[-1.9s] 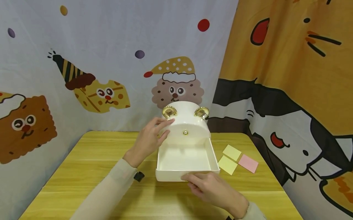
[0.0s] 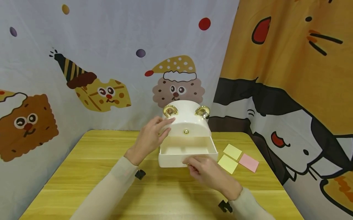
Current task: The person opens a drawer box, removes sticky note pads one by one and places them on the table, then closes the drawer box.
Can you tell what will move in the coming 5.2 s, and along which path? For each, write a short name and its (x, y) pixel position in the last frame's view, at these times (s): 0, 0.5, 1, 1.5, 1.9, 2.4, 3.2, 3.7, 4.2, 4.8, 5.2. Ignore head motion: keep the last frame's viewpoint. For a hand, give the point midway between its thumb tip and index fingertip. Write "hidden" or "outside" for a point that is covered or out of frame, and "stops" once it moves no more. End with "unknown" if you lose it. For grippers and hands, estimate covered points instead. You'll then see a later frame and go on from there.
white rectangular drawer with gold knob: (186, 154) (186, 151) (186, 149) (186, 146) (185, 145) stops
right hand: (188, 167) (187, 163) (186, 158) (185, 155) (184, 152) (184, 149) (183, 147) (183, 149) (184, 155) (182, 158) (182, 158)

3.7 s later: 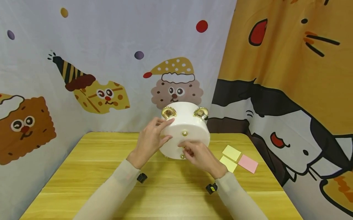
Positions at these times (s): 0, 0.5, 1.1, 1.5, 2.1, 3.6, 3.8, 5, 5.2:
right hand: (182, 150) (183, 157) (181, 160) (181, 160) (182, 159) (181, 164) (182, 165) (183, 177) (183, 179)

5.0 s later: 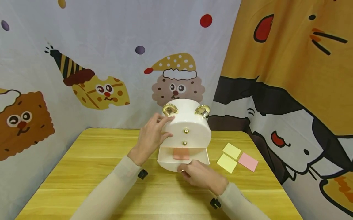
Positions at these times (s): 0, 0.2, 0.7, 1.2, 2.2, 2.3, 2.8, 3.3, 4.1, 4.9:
white curved drawer with gold knob: (183, 159) (183, 160) (184, 163) (185, 166) (185, 169) stops
right hand: (183, 175) (183, 177) (185, 182) (185, 186) (186, 192) (186, 193) (185, 195) (185, 195) (184, 189) (183, 174)

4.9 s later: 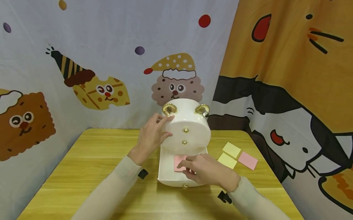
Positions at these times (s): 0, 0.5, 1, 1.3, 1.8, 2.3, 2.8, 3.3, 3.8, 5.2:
pink sticky note pad: (181, 163) (181, 163) (181, 163) (181, 163) (181, 164) (180, 165) (179, 166) (179, 167) (179, 170) (179, 171)

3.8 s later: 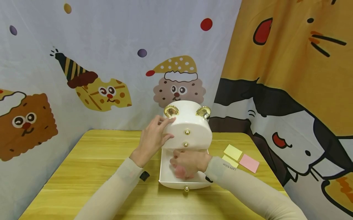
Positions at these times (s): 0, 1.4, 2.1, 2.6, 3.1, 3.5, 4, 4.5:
pink sticky note pad: (180, 172) (181, 173) (181, 170) (183, 168) (186, 166) (190, 165) (195, 165) (202, 165)
right hand: (180, 171) (181, 174) (181, 174) (183, 171) (186, 169) (189, 168) (195, 168) (199, 167)

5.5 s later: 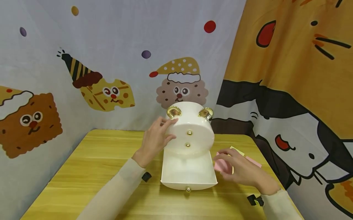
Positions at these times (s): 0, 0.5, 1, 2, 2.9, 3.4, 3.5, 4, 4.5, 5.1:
pink sticky note pad: (222, 166) (232, 168) (239, 170) (246, 176) (245, 178) stops
right hand: (220, 169) (230, 169) (236, 174) (244, 179) (242, 182) (240, 182) (240, 181) (240, 176) (237, 174) (231, 173)

